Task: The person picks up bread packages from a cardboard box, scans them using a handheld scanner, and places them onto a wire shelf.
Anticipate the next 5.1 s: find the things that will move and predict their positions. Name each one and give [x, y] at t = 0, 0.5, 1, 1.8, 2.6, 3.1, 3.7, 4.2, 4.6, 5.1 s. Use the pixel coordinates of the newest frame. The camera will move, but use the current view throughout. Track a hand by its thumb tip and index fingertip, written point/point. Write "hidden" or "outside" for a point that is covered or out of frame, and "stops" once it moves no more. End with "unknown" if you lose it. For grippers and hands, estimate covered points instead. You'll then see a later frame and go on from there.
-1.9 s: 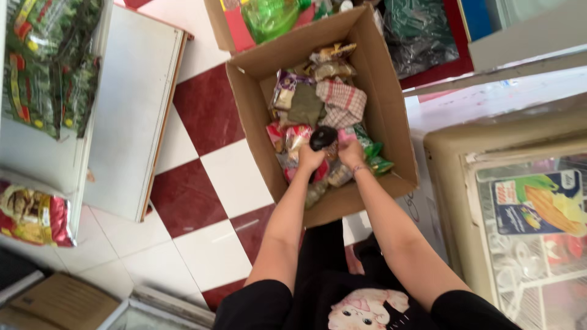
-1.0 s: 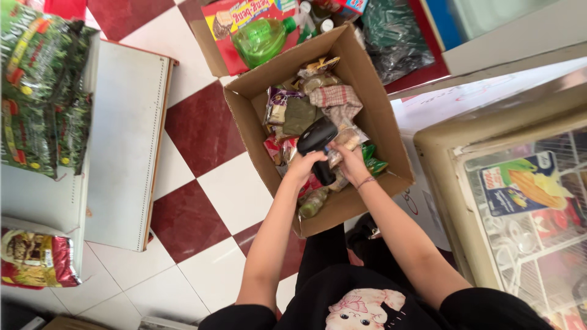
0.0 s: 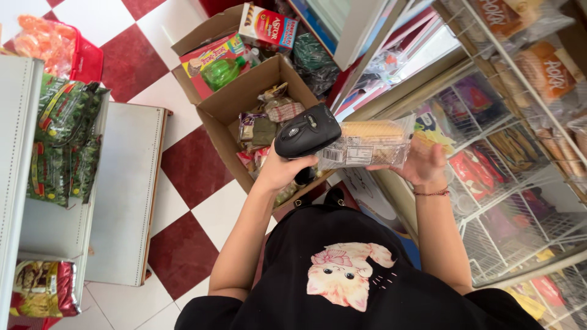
black handheld barcode scanner: [307, 133] [335, 153] [361, 160] [381, 146] [469, 180] [537, 154] [518, 102] [522, 111] [482, 113] [320, 163]
orange-label Aoka bread package: [367, 143] [407, 139] [408, 149] [469, 162] [561, 208] outside outside outside outside outside
left hand: [315, 161]/[313, 136] [343, 174]/[341, 161] [372, 184]/[370, 159] [389, 176]/[401, 147] [462, 210]/[481, 160] [525, 186]/[554, 125] [514, 134]/[525, 96] [517, 142]/[528, 84] [488, 141]/[482, 110] [328, 177]/[321, 164]
right hand: [439, 146]/[382, 127] [412, 150]/[412, 134] [411, 164]/[408, 151] [457, 174]/[513, 148] [500, 215]/[524, 201] [582, 195]/outside [567, 148]/outside [565, 155]/outside [570, 171]/outside [387, 176]/[394, 161]

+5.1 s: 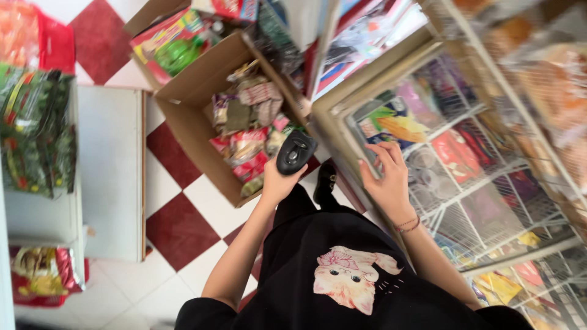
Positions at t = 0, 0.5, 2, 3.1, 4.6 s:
black handheld barcode scanner: [295, 152] [247, 135] [274, 131] [443, 256] outside
pink and yellow Rasa Cokelat snack package: [281, 122] [281, 122] [302, 119] [461, 219] outside
left hand: [305, 166]/[297, 154] [256, 142]/[249, 136] [280, 145]/[278, 137] [435, 282]/[460, 251] outside
right hand: [362, 161]/[367, 146] [276, 131]/[280, 123] [338, 136]/[332, 131] [477, 259]/[459, 225] outside

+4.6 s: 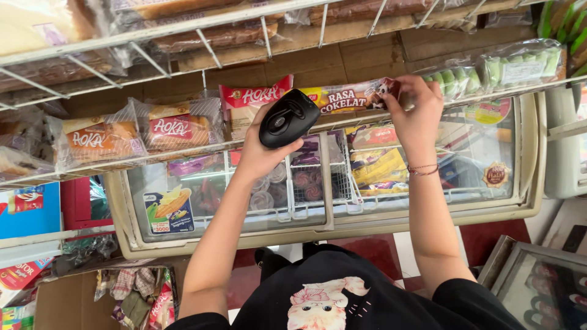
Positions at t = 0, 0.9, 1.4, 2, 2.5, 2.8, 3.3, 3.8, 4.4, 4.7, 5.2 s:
black handheld barcode scanner: [288, 119] [327, 122] [308, 136] [210, 253] [145, 317] [155, 300] [172, 291] [148, 303] [91, 320] [97, 322] [147, 292]
pink and yellow Rasa Cokelat snack package: [347, 97] [365, 110] [361, 115] hidden hidden hidden hidden hidden hidden hidden hidden
red Aoka sandwich bread package: [162, 305] [162, 305] [162, 305] [162, 305] [162, 305] [162, 305] [166, 286] [159, 284] [115, 282] [139, 246] [172, 228]
left hand: [302, 141]/[285, 105] [322, 148]/[315, 129] [309, 157]/[306, 126] [227, 265]/[218, 254] [159, 318]/[148, 316] [163, 302]/[157, 301] [179, 292]/[177, 291] [158, 301]/[153, 302] [116, 320]/[105, 308] [114, 325]/[85, 318] [163, 302]/[142, 286]
right hand: [387, 96]/[399, 81] [395, 104]/[399, 101] [381, 112]/[385, 109] [219, 227]/[209, 220] [149, 291]/[144, 289] [178, 280]/[173, 279] [189, 282]/[187, 281] [158, 274]/[165, 272] [131, 277]/[121, 271] [159, 246]/[151, 234] [191, 238]/[185, 226]

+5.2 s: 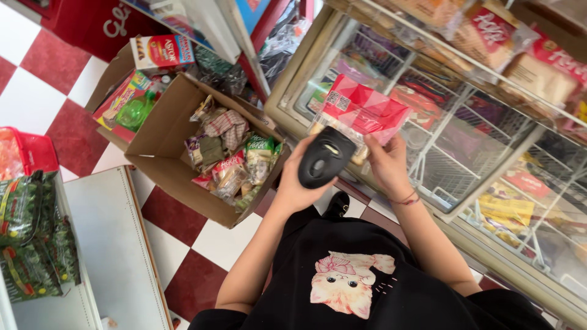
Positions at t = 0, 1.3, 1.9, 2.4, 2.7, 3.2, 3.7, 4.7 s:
black handheld barcode scanner: [326, 158] [313, 135] [314, 78] [450, 69] [482, 80] [487, 87] [468, 96] [214, 159]
red Aoka sandwich bread package: [360, 116] [386, 128] [397, 58] [537, 49] [563, 55] [553, 46] [553, 70] [553, 70]
left hand: [333, 176]/[326, 149] [325, 174]/[338, 142] [322, 113]/[320, 53] [439, 103]/[457, 60] [468, 109]/[487, 74] [474, 107]/[489, 74] [462, 116]/[473, 78] [224, 163]/[220, 164]
right hand: [369, 138]/[370, 123] [431, 149]/[397, 153] [396, 108]/[404, 84] [510, 87]/[519, 82] [531, 92]/[552, 81] [528, 90]/[555, 76] [526, 103]/[565, 94] [239, 142]/[236, 135]

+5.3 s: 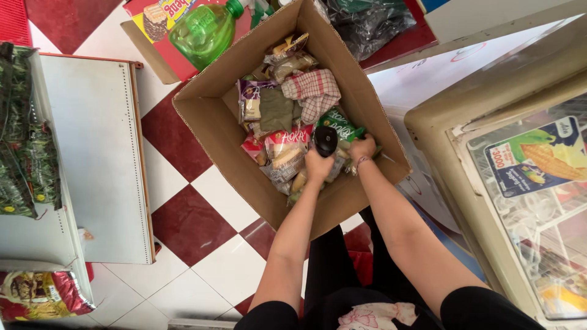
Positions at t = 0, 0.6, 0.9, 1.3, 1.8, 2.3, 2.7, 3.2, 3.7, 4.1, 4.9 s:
black handheld barcode scanner: [325, 140] [333, 139] [348, 154] [405, 241] [397, 276] outside outside outside outside outside outside
green Aoka sandwich bread package: [341, 131] [351, 133] [352, 137] [419, 206] outside outside outside outside hidden hidden outside
left hand: [336, 149]/[327, 144] [343, 152]/[333, 143] [352, 175]/[339, 143] [412, 276]/[377, 184] [416, 316]/[417, 285] outside outside outside outside outside outside
right hand: [354, 133]/[364, 129] [357, 130]/[360, 132] [375, 143]/[377, 144] [425, 195]/[426, 202] [566, 299]/[543, 269] outside/[563, 270] outside outside outside outside outside

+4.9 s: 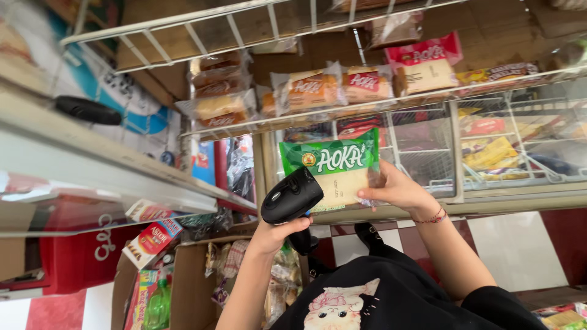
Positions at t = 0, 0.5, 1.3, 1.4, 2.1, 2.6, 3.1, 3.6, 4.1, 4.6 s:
black handheld barcode scanner: [292, 195] [393, 142] [459, 74] [463, 73] [465, 73] [469, 81] [467, 75] [472, 74] [412, 151] [308, 267]
green Aoka sandwich bread package: [332, 170] [438, 109] [484, 41] [485, 40] [491, 42] [499, 44] [502, 58] [509, 60] [493, 55] hidden
left hand: [307, 225]/[306, 204] [409, 165]/[401, 145] [467, 89]/[457, 69] [471, 91]/[461, 69] [469, 94]/[462, 72] [473, 100]/[462, 74] [471, 101]/[464, 74] [472, 96]/[462, 76] [423, 166]/[408, 147] [322, 268]/[312, 267]
right hand: [359, 199]/[353, 166] [461, 135]/[453, 118] [501, 66]/[510, 50] [502, 65]/[510, 47] [502, 71]/[519, 47] [504, 74]/[527, 47] [508, 81]/[514, 71] [515, 78]/[521, 72] [505, 88]/[527, 70] [325, 233]/[314, 228]

